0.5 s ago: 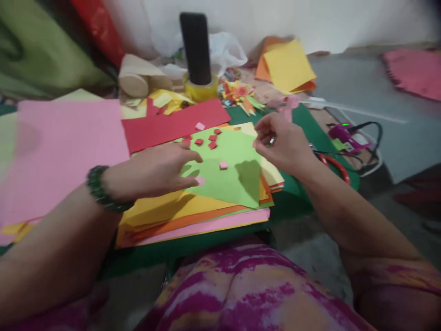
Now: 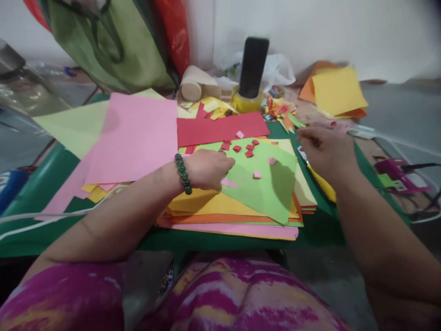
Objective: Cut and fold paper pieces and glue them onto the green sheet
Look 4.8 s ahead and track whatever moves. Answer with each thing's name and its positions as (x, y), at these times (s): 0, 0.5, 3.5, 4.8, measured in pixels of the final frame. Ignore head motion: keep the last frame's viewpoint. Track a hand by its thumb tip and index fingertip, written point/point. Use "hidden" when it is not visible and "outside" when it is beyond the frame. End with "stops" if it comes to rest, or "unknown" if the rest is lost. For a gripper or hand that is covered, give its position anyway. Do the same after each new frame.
pink hot glue gun: (338, 127) hidden (344, 168) (364, 128)
small pink paper strip: (229, 184) (229, 184) (252, 192) (275, 167)
left hand: (220, 185)/(225, 172) (228, 185)/(227, 184) (254, 190)/(243, 191) (290, 171)/(266, 173)
right hand: (300, 139)/(296, 135) (335, 127)/(336, 111) (313, 183)/(305, 181) (288, 176)/(274, 177)

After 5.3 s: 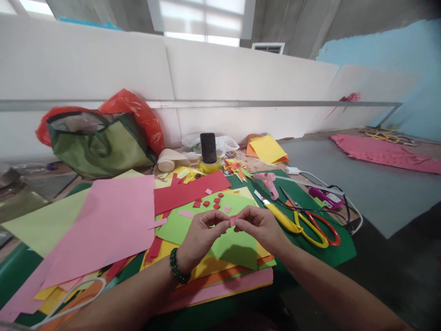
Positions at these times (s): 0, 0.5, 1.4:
small pink paper strip: (232, 222) (232, 222) (241, 207)
left hand: (236, 222)/(232, 226) (237, 223)/(233, 228) (215, 202)/(213, 200)
right hand: (232, 221)/(236, 225) (232, 219)/(237, 224) (239, 207)/(247, 202)

